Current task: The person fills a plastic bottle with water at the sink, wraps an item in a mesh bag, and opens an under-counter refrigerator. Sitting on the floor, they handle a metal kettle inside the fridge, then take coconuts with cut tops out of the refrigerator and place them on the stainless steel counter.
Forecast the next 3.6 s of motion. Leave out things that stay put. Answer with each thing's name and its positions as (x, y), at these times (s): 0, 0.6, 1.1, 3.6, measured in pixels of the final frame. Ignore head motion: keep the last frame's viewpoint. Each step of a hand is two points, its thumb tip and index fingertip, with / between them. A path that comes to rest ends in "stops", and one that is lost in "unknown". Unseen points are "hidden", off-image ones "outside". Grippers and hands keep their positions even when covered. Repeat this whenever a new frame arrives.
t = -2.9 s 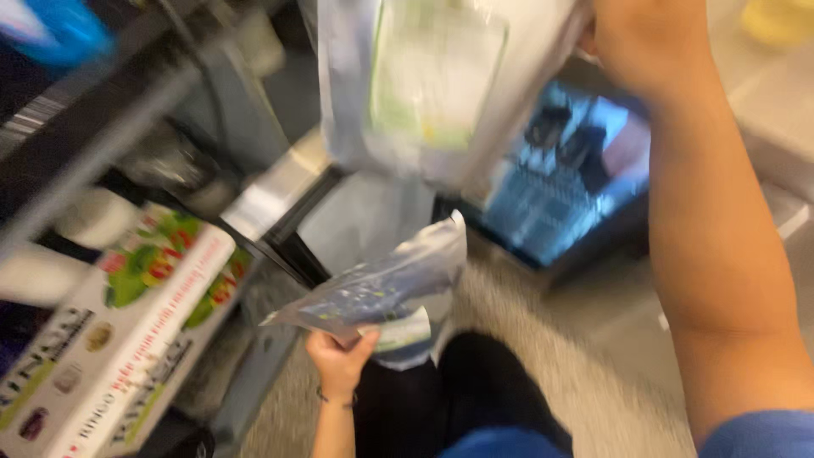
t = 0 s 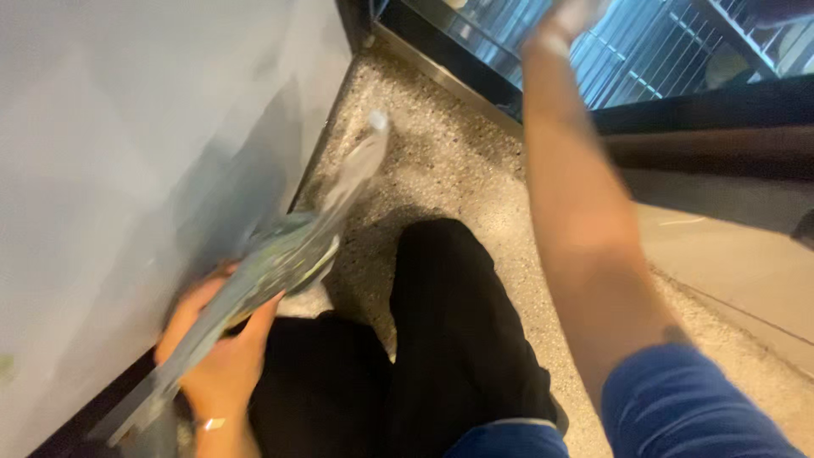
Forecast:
silver pouch with small sticker and green print: (273, 261) (415, 165) (443, 135) hidden
left hand: (278, 286)/(240, 279) (391, 255)/(309, 194) (430, 179)/(426, 154) (380, 306)/(362, 259)
right hand: outside (424, 239)/(429, 221) (414, 246)/(473, 171) outside

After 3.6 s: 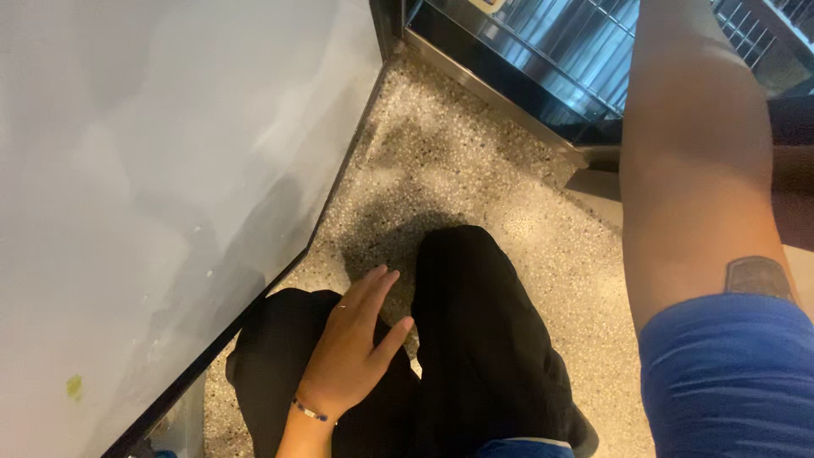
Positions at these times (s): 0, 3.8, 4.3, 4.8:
steel refrigerator door with plain white lining: (791, 242) outside outside outside
right hand: outside (635, 181)/(653, 174) (558, 350)/(565, 342) (547, 366)/(551, 365)

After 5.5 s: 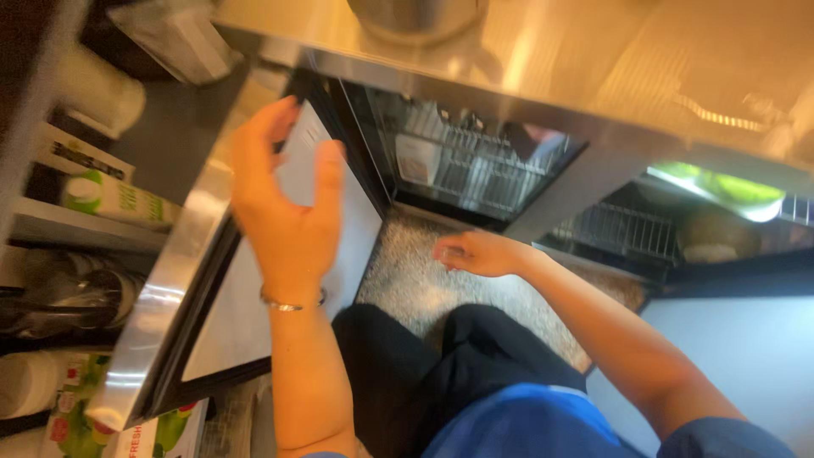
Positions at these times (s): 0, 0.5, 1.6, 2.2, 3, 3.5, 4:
large lidded steel pitcher with label: (413, 15) outside (385, 262) (414, 296) (490, 200) (502, 176) hidden
left hand: (334, 144)/(285, 112) outside (414, 303)/(315, 282) (435, 318)/(385, 285) (442, 295)/(406, 268) (441, 315)/(416, 292) (441, 318)/(421, 298)
right hand: (448, 261)/(442, 259) outside (476, 244)/(471, 245) (462, 315)/(465, 300) (502, 232)/(503, 245) (507, 185)/(501, 199) (528, 143)/(539, 139)

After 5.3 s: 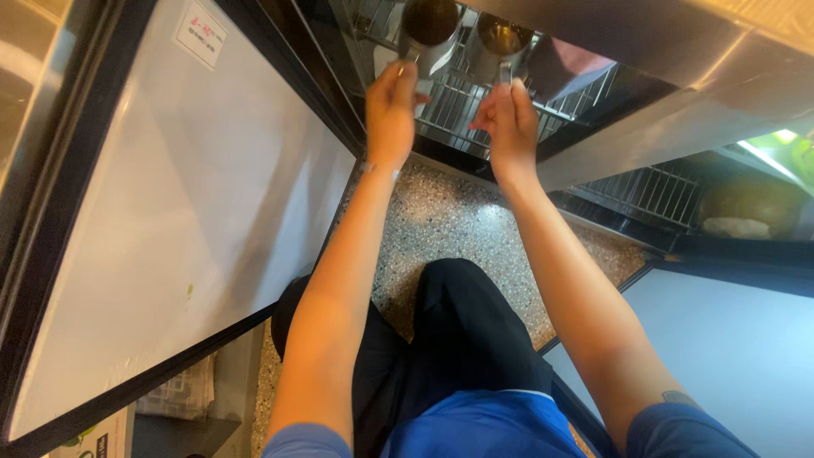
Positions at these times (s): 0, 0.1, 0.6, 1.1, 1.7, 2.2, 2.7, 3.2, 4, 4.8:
small steel jug of dark liquid: (429, 28) (410, 63) (351, 218) (401, 109) hidden hidden hidden hidden hidden hidden
small shiny steel jug, nearly empty: (502, 38) (495, 61) (437, 158) (454, 153) (481, 137) (487, 143) (498, 157) (450, 160) (402, 10) hidden
small steel jug of amber liquid: hidden hidden hidden hidden hidden hidden (392, 143) (371, 239) (363, 268) hidden
left hand: (410, 68)/(420, 72) (389, 108)/(401, 124) (338, 254)/(350, 264) (371, 154)/(387, 147) (455, 6)/outside outside (375, 182)/(387, 189) (358, 270)/(371, 280) (337, 301)/(354, 314) unknown
right hand: (503, 87)/(489, 100) (497, 114)/(486, 127) (471, 189)/(467, 201) (486, 177)/(481, 195) (508, 170)/(497, 188) (517, 174)/(505, 195) (527, 184)/(521, 204) (487, 184)/(481, 200) (390, 21)/(397, 7) unknown

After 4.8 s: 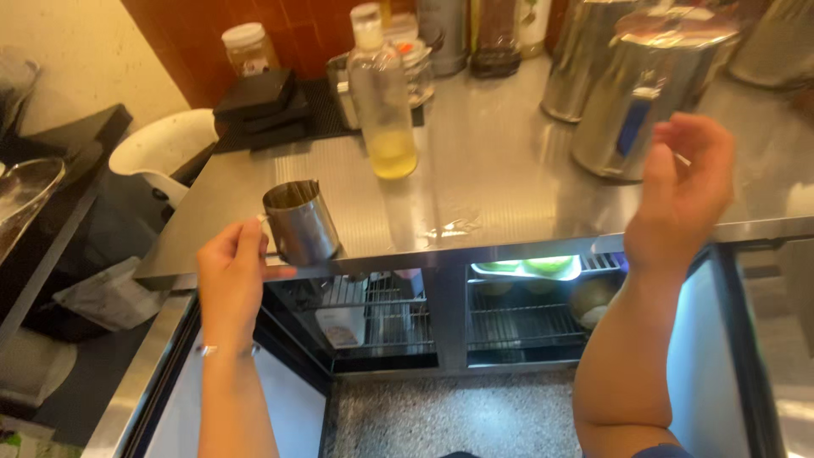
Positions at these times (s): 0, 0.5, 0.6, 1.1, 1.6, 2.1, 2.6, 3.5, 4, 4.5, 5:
large lidded steel pitcher with label: (646, 92) (650, 107) (636, 116) (485, 278) (371, 410) (399, 345) (391, 318) hidden hidden hidden hidden
large lidded steel pitcher: (580, 57) (580, 57) (580, 57) (580, 57) (580, 57) (580, 57) (580, 57) (580, 57) (580, 57) (607, 79) (478, 167)
small steel jug of amber liquid: (301, 223) (317, 174) stops
left hand: (252, 220)/(271, 243) (280, 222)/(267, 214) (293, 249)/(280, 238) (409, 418)/(350, 332) (400, 440)/(352, 412) outside outside (407, 282)/(405, 252) (428, 183)/(413, 159) (413, 197)/(410, 183) (419, 293)/(381, 236)
right hand: (643, 156)/(649, 138) (689, 97)/(670, 144) (722, 105)/(699, 158) (571, 240)/(578, 269) (418, 391)/(426, 400) (422, 353)/(419, 365) (400, 319)/(389, 324) (586, 195)/(594, 160) (640, 53)/(652, 49) (670, 25)/(671, 49) (616, 86)/(637, 129)

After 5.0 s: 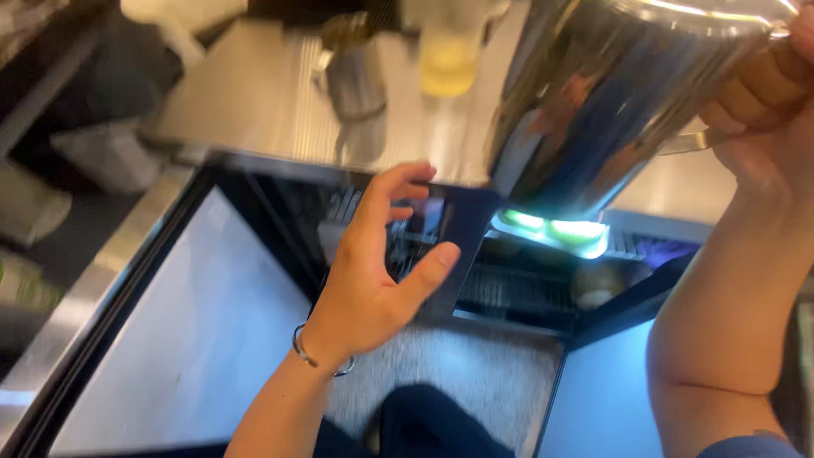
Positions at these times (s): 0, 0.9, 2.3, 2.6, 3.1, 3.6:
large lidded steel pitcher: (617, 102) (344, 384) (408, 310) (416, 295) (418, 260) (425, 251)
left hand: (452, 254)/(421, 169) (357, 423)/(308, 375) (380, 270)/(383, 266) (413, 251)/(410, 260) (384, 253)/(378, 251) (423, 274)/(404, 262)
right hand: (794, 42)/(790, 112) (389, 352)/(402, 361) (435, 329)/(442, 338) (441, 325)/(437, 330) (431, 290)/(427, 299) (430, 272)/(425, 270)

